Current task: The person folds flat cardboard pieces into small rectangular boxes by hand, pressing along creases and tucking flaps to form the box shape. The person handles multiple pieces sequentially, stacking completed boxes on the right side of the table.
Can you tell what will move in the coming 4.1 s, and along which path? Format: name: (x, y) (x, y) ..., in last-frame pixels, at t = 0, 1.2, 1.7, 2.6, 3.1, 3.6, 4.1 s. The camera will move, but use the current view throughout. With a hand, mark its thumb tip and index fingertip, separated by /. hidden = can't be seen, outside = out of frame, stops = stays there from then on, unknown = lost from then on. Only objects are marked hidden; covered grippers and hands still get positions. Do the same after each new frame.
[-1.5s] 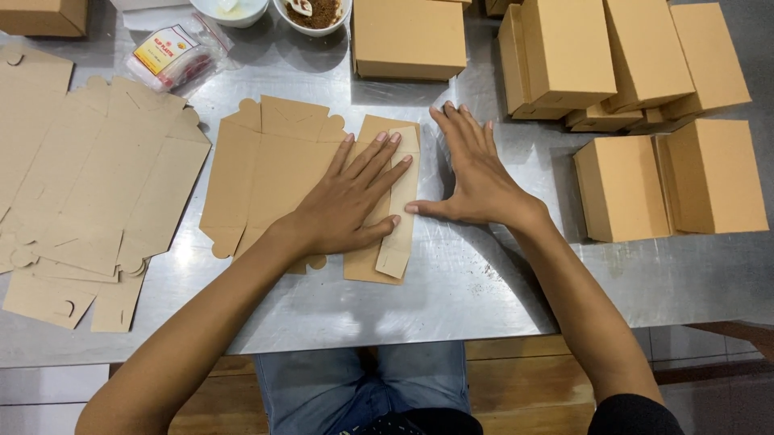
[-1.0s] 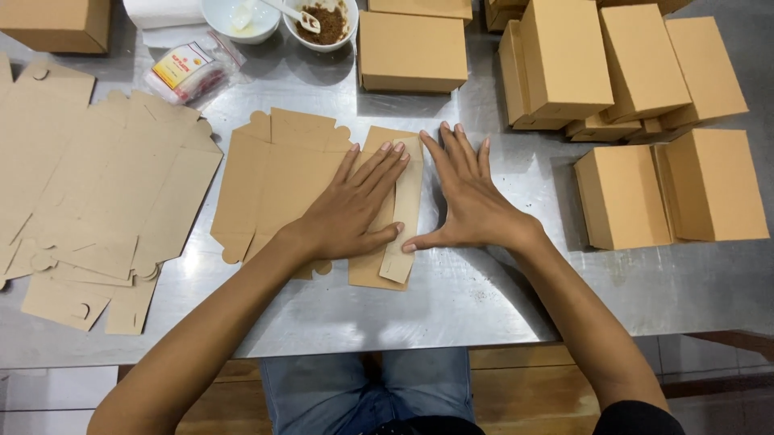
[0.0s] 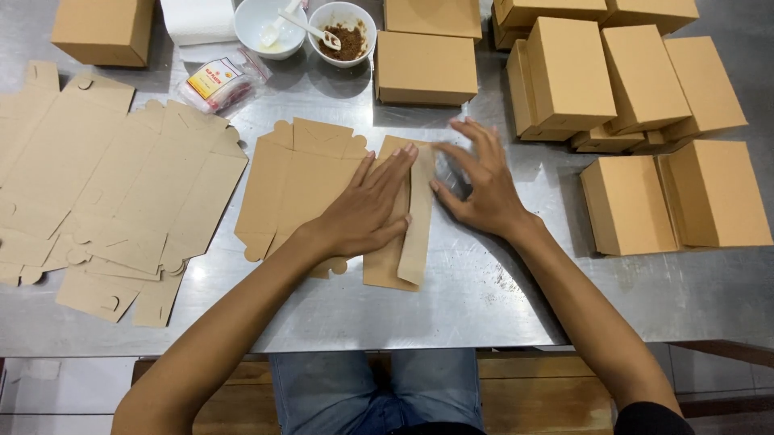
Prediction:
flat die-cut cardboard box blank: (343, 204) (362, 190) (361, 168) (335, 199) stops
left hand: (408, 221)/(418, 157) (244, 92)/(312, 92) (297, 128)/(295, 102) (365, 170)/(369, 139) (424, 228)/(431, 213) stops
right hand: (430, 182)/(434, 146) (458, 226)/(477, 182) (446, 184)/(452, 158) (446, 188)/(434, 198) (454, 199)/(441, 191) (450, 205)/(454, 191) (448, 204)/(449, 189)

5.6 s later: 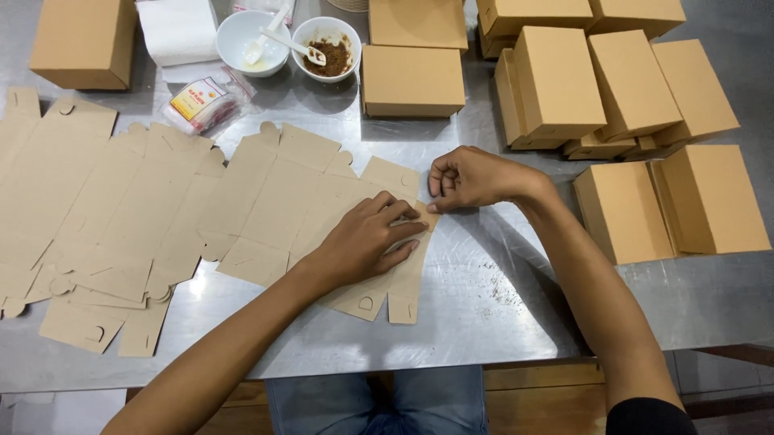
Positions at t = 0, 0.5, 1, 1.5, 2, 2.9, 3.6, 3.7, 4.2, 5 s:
left hand: (413, 242)/(423, 229) (413, 242)/(423, 229) (414, 242)/(422, 230) (413, 241)/(422, 230) (413, 242)/(422, 230) (396, 356)/(423, 232) (400, 341)/(425, 232) (400, 339)/(427, 231) (414, 297)/(422, 229) (416, 261)/(413, 181)
right hand: (439, 212)/(440, 202) (441, 213)/(439, 202) (442, 211)/(439, 203) (426, 209)/(435, 206) (426, 210)/(436, 207) (443, 214)/(436, 203) (424, 205)/(434, 203) (425, 204)/(434, 202) (456, 220)/(451, 207) (430, 254)/(426, 202)

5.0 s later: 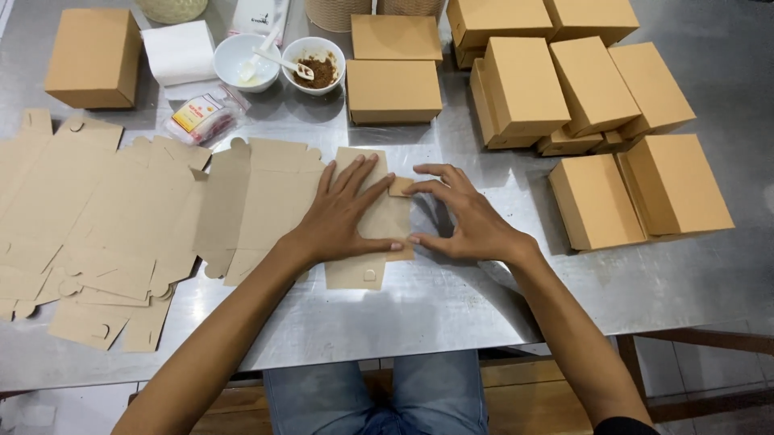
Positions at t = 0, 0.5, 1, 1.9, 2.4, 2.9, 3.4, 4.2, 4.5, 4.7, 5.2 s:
left hand: (401, 252)/(396, 180) (400, 240)/(391, 174) (400, 241)/(391, 174) (398, 235)/(392, 174) stops
right hand: (412, 243)/(406, 196) (400, 265)/(390, 189) (402, 251)/(401, 175) (390, 256)/(412, 164) (405, 258)/(421, 163) (411, 257)/(422, 166) (394, 255)/(415, 164) (399, 253)/(414, 170) (408, 253)/(417, 171) (409, 252)/(416, 171) unknown

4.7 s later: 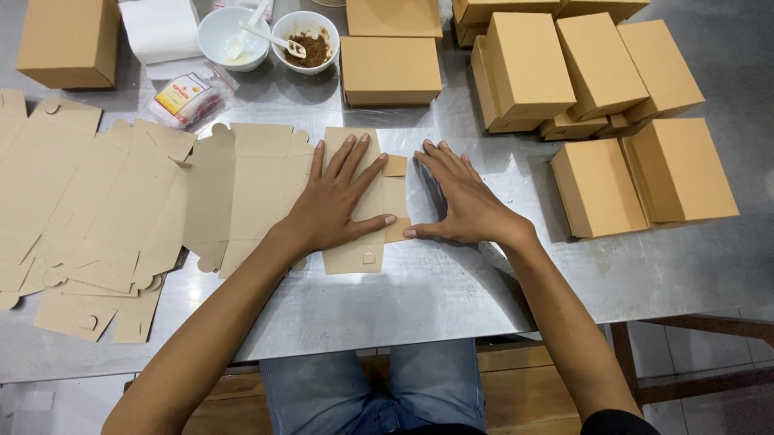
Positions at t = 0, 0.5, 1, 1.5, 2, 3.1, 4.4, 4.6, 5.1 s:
flat die-cut cardboard box blank: (299, 199) (299, 199) (299, 199) (299, 199) (299, 199) (315, 213) (318, 212) (321, 212) (308, 227)
left hand: (395, 220)/(388, 158) (396, 221)/(389, 158) (396, 220)/(389, 158) (395, 221)/(389, 158) (397, 220)/(388, 157) (409, 255)/(410, 191) (418, 265)/(414, 261) (416, 276)/(417, 265) (401, 263)/(406, 221)

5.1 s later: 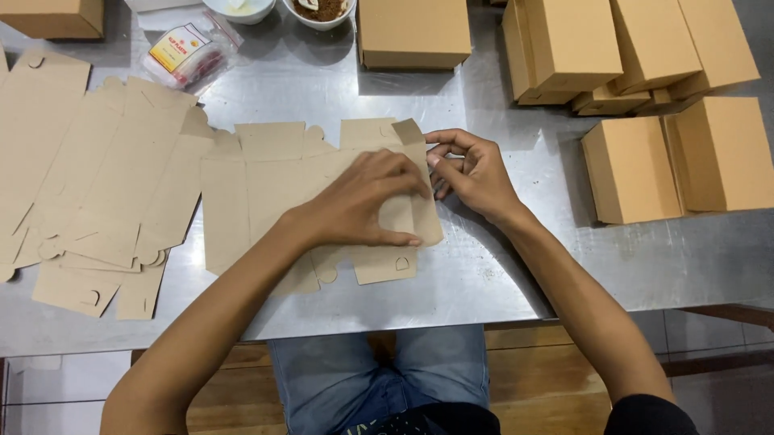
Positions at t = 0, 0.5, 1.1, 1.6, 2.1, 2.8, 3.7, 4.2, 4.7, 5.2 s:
left hand: (419, 246)/(425, 200) (409, 250)/(393, 124) (386, 220)/(392, 122) (389, 208)/(394, 125) (393, 211)/(402, 138) (391, 235)/(398, 160) stops
right hand: (432, 161)/(425, 138) (404, 198)/(401, 156) (397, 281)/(384, 184) (392, 262)/(380, 176) (420, 254)/(389, 183) (405, 241)/(401, 181) (377, 247)/(396, 142) (403, 247)/(405, 144) (397, 245)/(407, 144) (382, 241)/(406, 142)

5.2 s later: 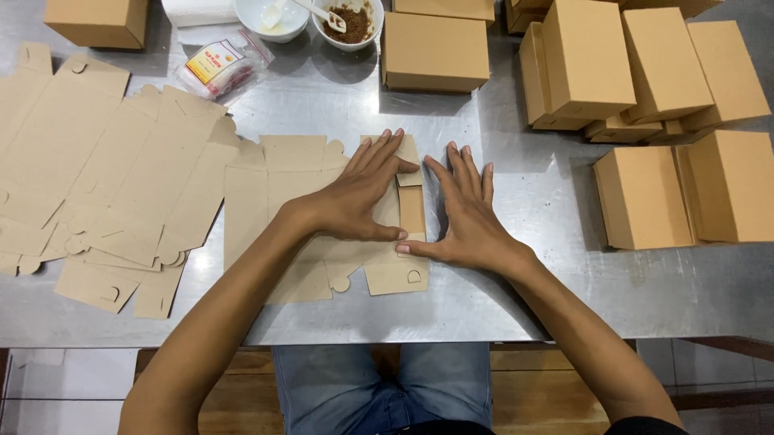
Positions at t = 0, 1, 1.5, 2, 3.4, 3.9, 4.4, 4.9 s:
left hand: (406, 243)/(415, 174) (407, 244)/(417, 173) (408, 244)/(417, 173) (406, 244)/(415, 176) (401, 237)/(409, 188) stops
right hand: (397, 254)/(425, 159) (400, 252)/(428, 159) (412, 260)/(431, 160) (423, 259)/(432, 159) (418, 171)/(436, 176) (401, 166)/(435, 177) (397, 165)/(435, 176) (412, 167)/(433, 175)

